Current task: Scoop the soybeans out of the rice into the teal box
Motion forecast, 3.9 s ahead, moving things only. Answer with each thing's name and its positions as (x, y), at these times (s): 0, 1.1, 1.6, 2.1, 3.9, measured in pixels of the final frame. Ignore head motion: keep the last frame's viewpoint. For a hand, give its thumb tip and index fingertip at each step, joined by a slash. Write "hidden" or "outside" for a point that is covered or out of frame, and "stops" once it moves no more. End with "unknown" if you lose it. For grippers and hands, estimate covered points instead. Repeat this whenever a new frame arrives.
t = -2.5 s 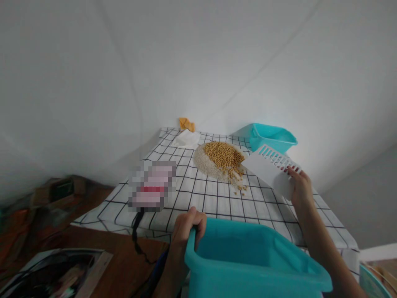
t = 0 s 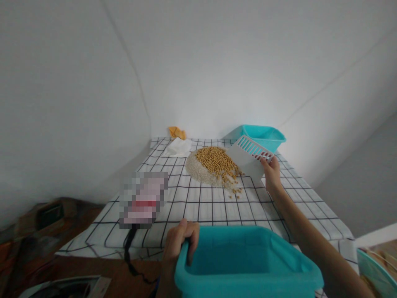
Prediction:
white slotted plastic scraper: (249, 156) (249, 159) (245, 159) (248, 158) (243, 161)

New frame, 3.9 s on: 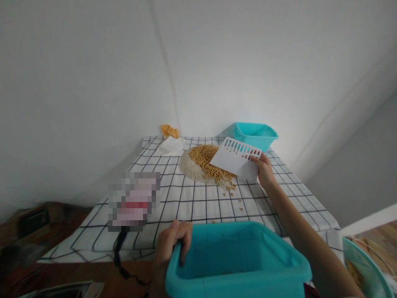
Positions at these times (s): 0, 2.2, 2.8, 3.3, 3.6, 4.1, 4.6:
teal plastic box: (235, 263) (234, 268) (235, 269) (236, 269) (236, 270) stops
white slotted plastic scraper: (236, 159) (297, 207) (245, 196) (226, 198) (225, 200) (226, 199) (229, 190)
right hand: (251, 157)/(251, 153) (316, 205)/(314, 199) (261, 189)/(260, 188) (239, 189)/(240, 188) (239, 191)/(235, 186) (239, 190)/(237, 186) (244, 182)/(241, 179)

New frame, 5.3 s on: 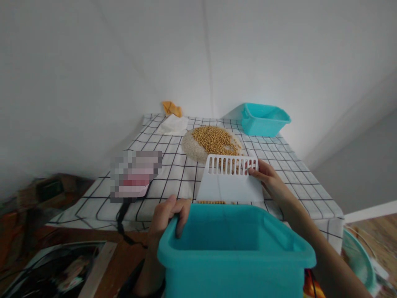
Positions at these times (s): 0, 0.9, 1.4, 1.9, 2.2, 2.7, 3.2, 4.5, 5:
teal plastic box: (233, 251) (232, 252) (235, 252) (236, 252) (236, 252) (235, 252) (235, 253) (230, 248) (251, 246)
white slotted plastic scraper: (231, 178) (241, 173) (244, 168) (247, 154) (250, 161) (226, 181) (232, 179) (252, 158) (231, 176)
right hand: (247, 170)/(245, 167) (255, 164)/(254, 162) (257, 153)/(258, 153) (261, 144)/(263, 147) (265, 152)/(265, 150) (239, 173)/(238, 170) (245, 171)/(244, 167) (268, 159)/(269, 157) (247, 168)/(246, 165)

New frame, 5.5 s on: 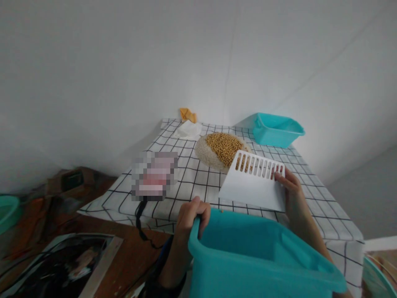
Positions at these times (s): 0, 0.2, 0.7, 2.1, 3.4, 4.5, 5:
teal plastic box: (259, 257) (259, 256) (249, 256) (243, 247) (249, 242) (245, 249) (238, 249)
white slotted plastic scraper: (255, 180) (261, 173) (282, 179) (291, 177) (254, 142) (251, 147) (257, 141)
left hand: (199, 194)/(198, 234) (198, 195)/(197, 233) (193, 193)/(191, 232) (190, 194)/(189, 235) (193, 195)/(190, 233) (190, 196)/(191, 235) unknown
right hand: (274, 175)/(271, 169) (278, 172)/(276, 168) (302, 177)/(301, 176) (301, 182)/(303, 181) (268, 145)/(269, 141) (264, 148)/(264, 144) (271, 146)/(272, 143)

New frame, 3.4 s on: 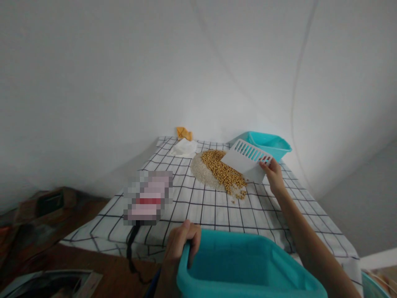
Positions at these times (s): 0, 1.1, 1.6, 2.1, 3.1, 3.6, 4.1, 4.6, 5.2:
teal plastic box: (247, 268) (243, 277) (236, 278) (229, 279) (221, 280) stops
white slotted plastic scraper: (247, 161) (244, 165) (250, 159) (249, 163) (242, 167) (226, 184) (225, 188) stops
right hand: (260, 163)/(261, 160) (256, 166)/(256, 163) (263, 164)/(263, 161) (262, 165)/(262, 162) (255, 168)/(253, 163) (238, 181)/(237, 174) (239, 185)/(236, 179) (238, 185)/(236, 181) (237, 187)/(235, 182)

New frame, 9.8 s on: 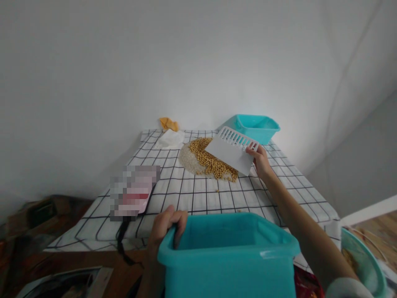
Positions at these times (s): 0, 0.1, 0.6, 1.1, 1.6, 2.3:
teal plastic box: hidden hidden (250, 254) (261, 252) (260, 253) (256, 253)
white slotted plastic scraper: (233, 150) (232, 149) (233, 150) (250, 183) (251, 179) (242, 191)
right hand: (246, 148)/(246, 147) (245, 148)/(246, 148) (249, 146)/(252, 150) (265, 176)/(262, 174) (264, 171)/(260, 170) (258, 185)/(255, 183)

